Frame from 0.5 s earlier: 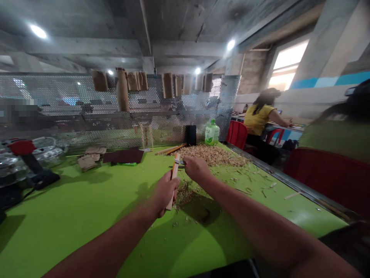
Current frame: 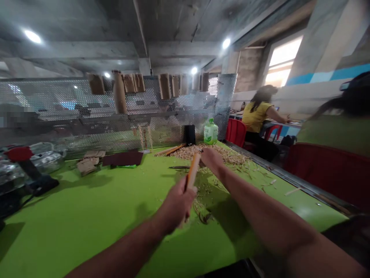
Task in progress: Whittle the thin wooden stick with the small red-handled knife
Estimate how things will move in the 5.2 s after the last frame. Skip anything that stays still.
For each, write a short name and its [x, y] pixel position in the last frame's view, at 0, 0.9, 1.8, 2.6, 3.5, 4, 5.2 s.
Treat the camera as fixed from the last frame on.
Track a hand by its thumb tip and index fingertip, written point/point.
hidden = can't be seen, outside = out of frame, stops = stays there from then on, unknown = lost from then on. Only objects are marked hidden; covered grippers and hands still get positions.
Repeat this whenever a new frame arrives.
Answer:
thin flat wooden stick: [190, 185] [168, 178] [190, 187] [177, 186] [171, 180] [189, 186] [192, 188]
small red-handled knife: [180, 164] [177, 166] hidden [186, 157] [178, 166] hidden hidden
left hand: [191, 186]/[188, 177] [174, 175]/[174, 170] [190, 184]/[190, 177] [185, 182]/[185, 177] [177, 174]/[177, 175] [191, 184]/[192, 179] [195, 187]/[195, 179]

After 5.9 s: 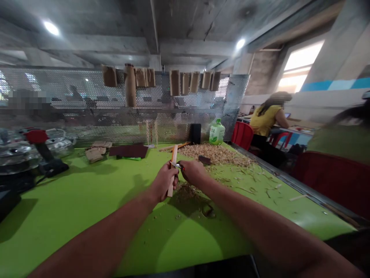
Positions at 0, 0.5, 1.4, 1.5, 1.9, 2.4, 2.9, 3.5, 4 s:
thin flat wooden stick: [173, 171] [176, 173] [175, 174] [176, 174] [178, 176] [178, 178] [172, 175] [167, 149] [166, 154]
small red-handled knife: [178, 166] [182, 163] [181, 164] [182, 163] [186, 157] [200, 149] [195, 160] [187, 160] [188, 158]
left hand: [179, 171]/[178, 166] [182, 174]/[183, 167] [181, 172]/[182, 169] [182, 173]/[183, 170] [185, 175]/[185, 168] [185, 176]/[186, 171] [176, 164]/[183, 171] [177, 162]/[177, 156] [170, 162]/[170, 163]
right hand: [182, 168]/[181, 170] [187, 160]/[186, 163] [185, 165]/[184, 167] [186, 163]/[185, 165] [189, 158]/[188, 160] [200, 152]/[196, 144] [187, 164]/[188, 164] [178, 165]/[188, 166] [179, 161]/[181, 166]

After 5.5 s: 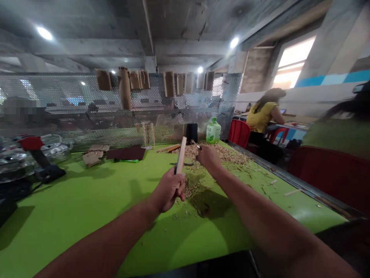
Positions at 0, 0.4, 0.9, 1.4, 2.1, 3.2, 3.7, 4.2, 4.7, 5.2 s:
thin flat wooden stick: [180, 165] [172, 163] [173, 163] [192, 172] [170, 162] [202, 180] [172, 164] [175, 167] [194, 174] [181, 168]
small red-handled knife: [198, 147] [181, 162] [178, 165] [206, 148] [176, 169] hidden [183, 161] [180, 163] [206, 147] [189, 155]
left hand: [186, 177]/[186, 171] [178, 172]/[176, 169] [179, 172]/[179, 167] [197, 185]/[194, 175] [180, 176]/[176, 168] [205, 199]/[202, 182] [180, 177]/[177, 169] [184, 180]/[182, 169] [201, 198]/[198, 183] [187, 179]/[185, 178]
right hand: [201, 151]/[198, 151] [185, 164]/[181, 165] [182, 165]/[182, 167] [203, 151]/[204, 152] [180, 171]/[179, 172] [201, 152]/[202, 154] [185, 163]/[182, 164] [184, 164]/[183, 166] [206, 151]/[206, 153] [188, 157]/[185, 153]

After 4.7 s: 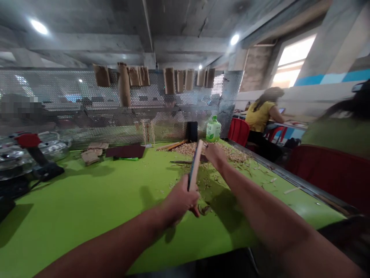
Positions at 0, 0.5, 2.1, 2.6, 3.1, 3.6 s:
thin flat wooden stick: [194, 172] [182, 166] [192, 173] [173, 169] [175, 169] [193, 176]
small red-handled knife: [206, 145] [189, 153] [205, 147] [179, 163] [181, 162] hidden
left hand: [201, 196]/[199, 181] [187, 177]/[185, 176] [195, 183]/[193, 176] [180, 172]/[178, 171] [182, 173]/[183, 169] [197, 186]/[195, 179]
right hand: [206, 149]/[206, 151] [188, 155]/[185, 151] [204, 151]/[204, 151] [183, 163]/[182, 166] [186, 161]/[185, 163] unknown

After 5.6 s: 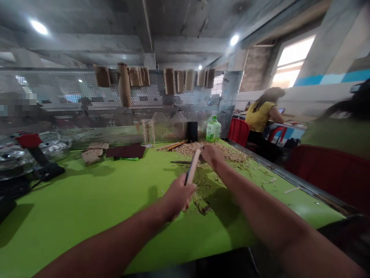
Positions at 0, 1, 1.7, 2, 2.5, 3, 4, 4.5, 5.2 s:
thin flat wooden stick: [191, 177] [175, 169] [200, 186] [174, 170] [172, 169] [197, 178] [181, 173] [180, 173] [173, 168]
small red-handled knife: hidden [181, 161] [188, 156] [191, 153] [176, 164] [180, 160] [188, 154] [188, 152] [183, 158]
left hand: [195, 187]/[193, 179] [181, 173]/[182, 171] [198, 189]/[195, 181] [180, 173]/[180, 169] [177, 171]/[177, 169] [200, 190]/[200, 184] [186, 175]/[186, 175] [185, 176]/[185, 173] [179, 169]/[178, 171]
right hand: [202, 152]/[203, 152] [185, 160]/[184, 162] unknown

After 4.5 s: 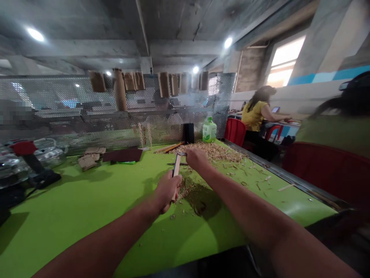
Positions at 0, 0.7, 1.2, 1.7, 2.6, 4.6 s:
thin flat wooden stick: [176, 175] [169, 170] [178, 176] [165, 164] [160, 170] [173, 173]
small red-handled knife: [184, 154] [180, 160] [186, 152] [186, 155] [190, 158] [197, 147]
left hand: [181, 178]/[182, 175] [175, 171]/[174, 173] [183, 178]/[185, 175] [165, 162]/[171, 166] [175, 167]/[173, 162] [181, 177]/[181, 173]
right hand: [189, 154]/[188, 156] [182, 162]/[179, 162] [190, 155]/[188, 157] [181, 158]/[179, 157] [180, 154]/[185, 158] [199, 152]/[198, 151]

